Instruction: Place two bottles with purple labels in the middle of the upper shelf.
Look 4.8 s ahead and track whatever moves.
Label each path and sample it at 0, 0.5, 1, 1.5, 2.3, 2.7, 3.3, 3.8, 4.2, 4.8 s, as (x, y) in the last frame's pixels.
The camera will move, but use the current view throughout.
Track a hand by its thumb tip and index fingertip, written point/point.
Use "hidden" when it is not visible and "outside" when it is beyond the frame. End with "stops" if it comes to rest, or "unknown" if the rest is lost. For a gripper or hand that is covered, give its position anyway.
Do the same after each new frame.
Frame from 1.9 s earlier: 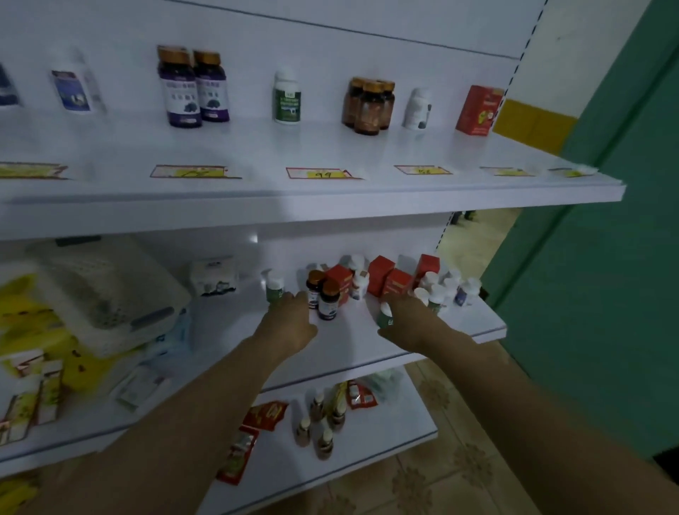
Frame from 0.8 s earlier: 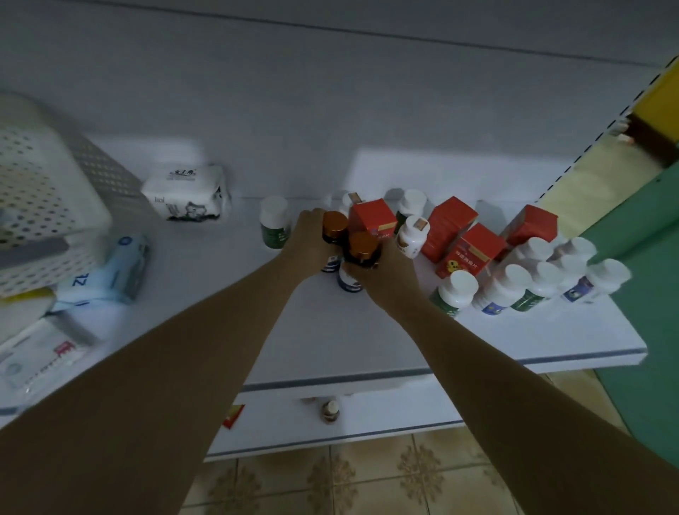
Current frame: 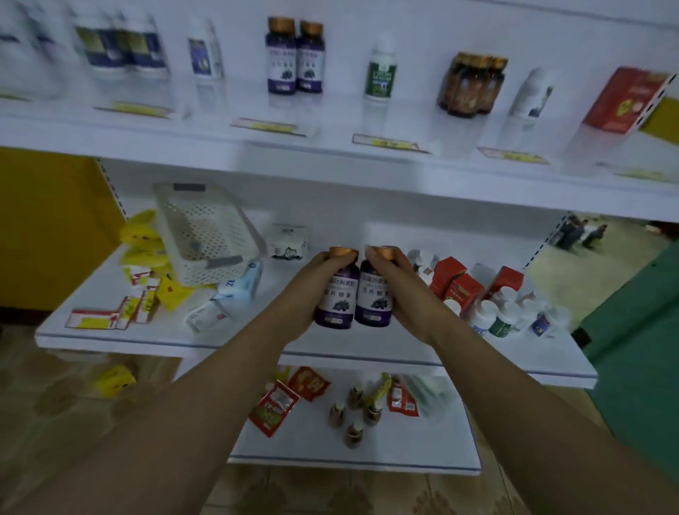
purple-label bottle with copper cap: (338, 289) (255, 165) (192, 60) (168, 9) (272, 51) (274, 62) (278, 63) (278, 62) (273, 60) (271, 56)
purple-label bottle with copper cap: (375, 288) (408, 191) (473, 92) (376, 15) (322, 50) (313, 60) (308, 61) stops
left hand: (356, 255)/(359, 261) (316, 60)/(307, 98) outside outside (297, 53)/(271, 27) (288, 84)/(267, 54) (282, 87)/(278, 65) (284, 85)/(274, 65) (279, 87)/(272, 68) (300, 75)/(274, 74)
right hand: (360, 249)/(360, 255) (375, 78)/(380, 105) outside outside (305, 27)/(315, 22) (294, 36)/(313, 40) (292, 36)/(312, 35) (288, 43)/(310, 50) (295, 50)/(328, 46) (344, 71)/(365, 66)

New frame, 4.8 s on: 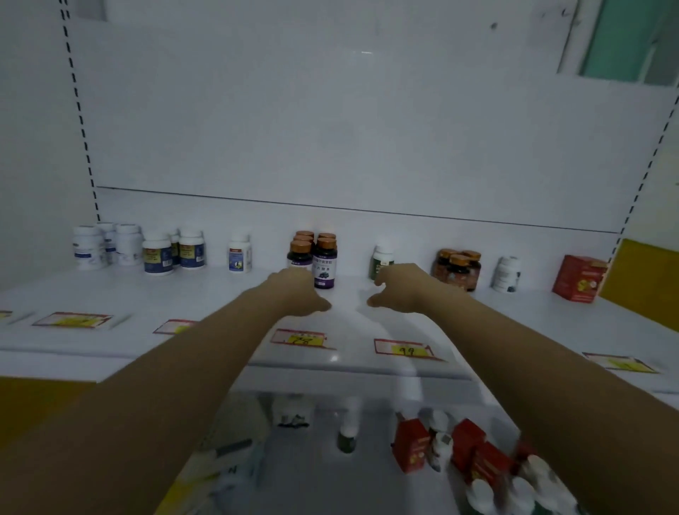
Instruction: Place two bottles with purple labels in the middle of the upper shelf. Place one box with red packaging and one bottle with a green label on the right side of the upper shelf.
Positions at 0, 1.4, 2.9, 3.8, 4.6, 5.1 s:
white bottle with green label: (480, 498) (480, 498) (499, 484) (622, 285) (640, 280) (597, 278)
red box with yellow cartoon: (489, 465) (489, 465) (528, 493) outside outside (646, 292)
left hand: (331, 300)/(307, 294) outside/(476, 504) (516, 456)/(515, 453) (659, 241)/(629, 248) outside/(650, 259) (628, 274)/(595, 263)
right hand: (366, 297)/(379, 285) outside/(571, 508) (522, 468)/(500, 441) outside/(664, 260) outside (657, 274)/(643, 262)

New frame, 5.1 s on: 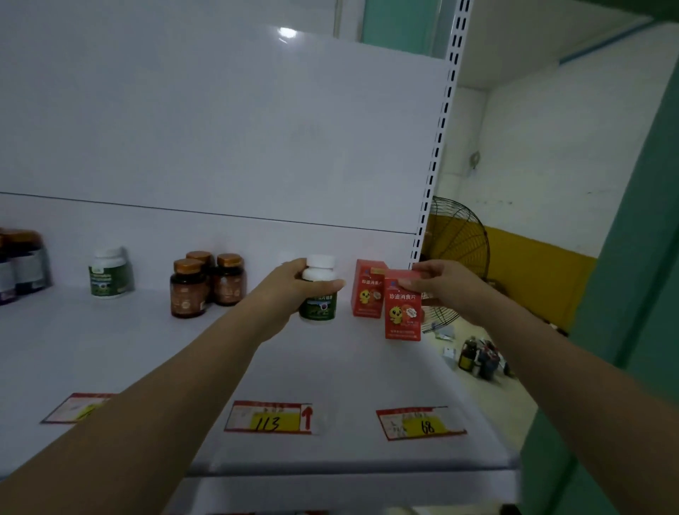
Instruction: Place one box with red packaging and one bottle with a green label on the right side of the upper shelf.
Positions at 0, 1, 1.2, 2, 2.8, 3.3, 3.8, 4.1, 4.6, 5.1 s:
white bottle with green label: (318, 289) (324, 288) (318, 290) (131, 301) (23, 306) (100, 278) (153, 275) (155, 276) (152, 274) (149, 276)
red box with yellow cartoon: (403, 305) (399, 291) stops
left hand: (342, 285)/(331, 269) (343, 287)/(332, 274) (337, 289)/(322, 273) (154, 297)/(138, 277) outside/(6, 278) (73, 282)/(72, 255) (54, 306)/(61, 282) (65, 307)/(67, 290) (52, 304)/(52, 289) outside
right hand: (398, 283)/(408, 268) (396, 286)/(401, 261) (393, 278)/(406, 253) (252, 303)/(262, 289) (64, 334)/(107, 307) (63, 250)/(92, 241) (121, 253)/(144, 243) (128, 254)/(147, 245) (120, 257)/(140, 236) (34, 303)/(72, 285)

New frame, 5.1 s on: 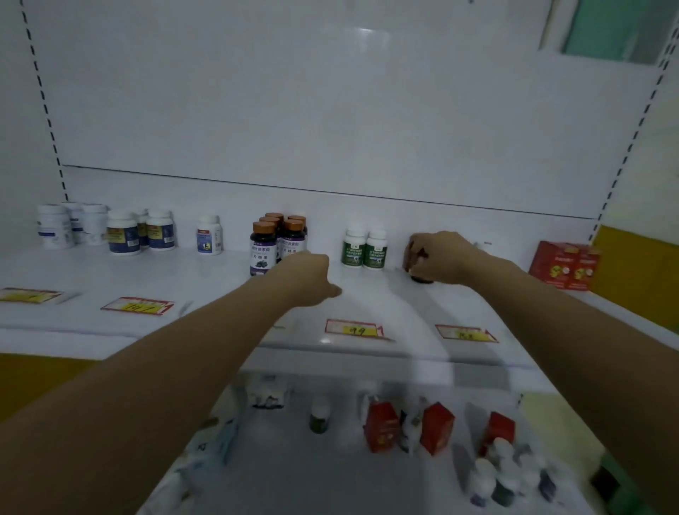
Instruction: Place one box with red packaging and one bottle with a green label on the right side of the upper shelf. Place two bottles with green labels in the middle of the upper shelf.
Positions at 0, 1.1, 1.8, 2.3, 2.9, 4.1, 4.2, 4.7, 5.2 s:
white bottle with green label: (319, 416) (319, 416) (319, 416) (319, 416) (349, 430) outside outside (556, 470) (388, 279)
white bottle with green label: (506, 484) (506, 484) (506, 484) (506, 484) (512, 474) outside outside outside (458, 289)
left hand: (342, 285)/(321, 266) outside (386, 484)/(367, 459) (333, 413)/(318, 386) (359, 422)/(344, 409) outside outside (607, 404)/(516, 356) (399, 252)/(388, 245)
right hand: (412, 266)/(413, 255) outside (505, 485)/(501, 458) outside/(515, 487) (521, 482)/(522, 458) outside outside (635, 349)/(619, 365) (430, 250)/(420, 256)

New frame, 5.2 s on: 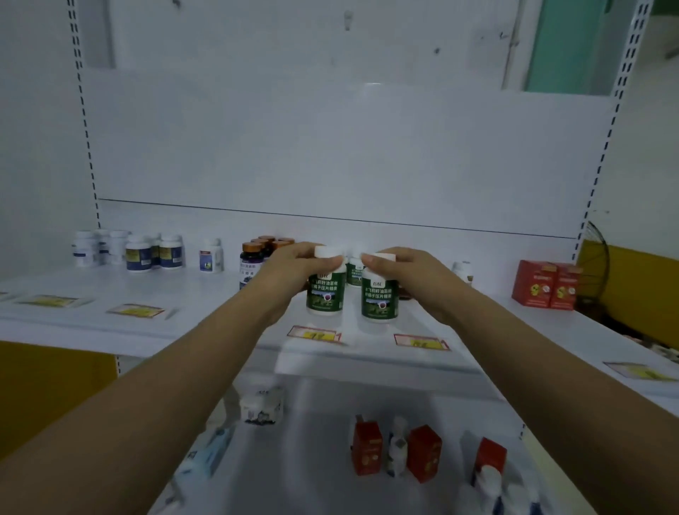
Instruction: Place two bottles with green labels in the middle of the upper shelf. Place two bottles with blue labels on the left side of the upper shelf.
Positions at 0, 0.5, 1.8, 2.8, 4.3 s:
white bottle with green label: (327, 281) (338, 267) (335, 270) stops
white bottle with green label: (380, 288) (363, 271) (355, 272) stops
white bottle with blue label: outside outside outside outside (513, 505)
left hand: (340, 260)/(337, 255) (347, 256)/(341, 249) (335, 278)/(326, 274) (473, 371)/(444, 333) (484, 507)/(459, 485)
right hand: (361, 256)/(362, 264) (353, 255)/(362, 257) (354, 263)/(369, 263) (527, 371)/(522, 353) (501, 494)/(515, 484)

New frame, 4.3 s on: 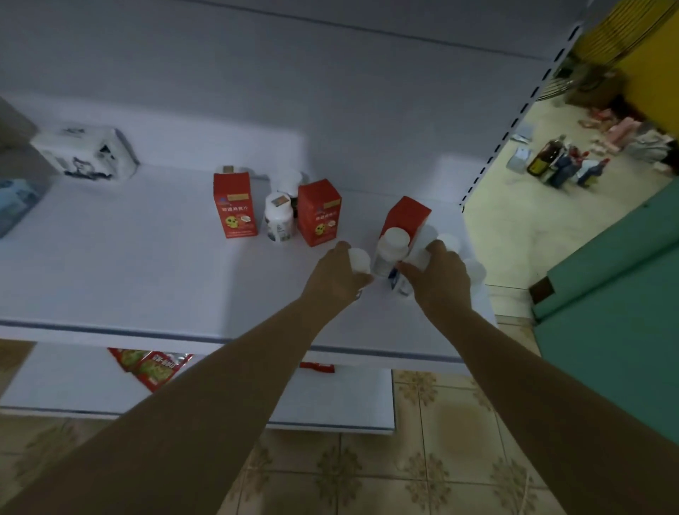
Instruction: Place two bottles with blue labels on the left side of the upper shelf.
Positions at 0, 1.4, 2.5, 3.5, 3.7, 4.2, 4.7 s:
white bottle with blue label: (358, 270) hidden hidden outside outside outside outside
white bottle with blue label: (412, 273) hidden hidden outside outside outside outside

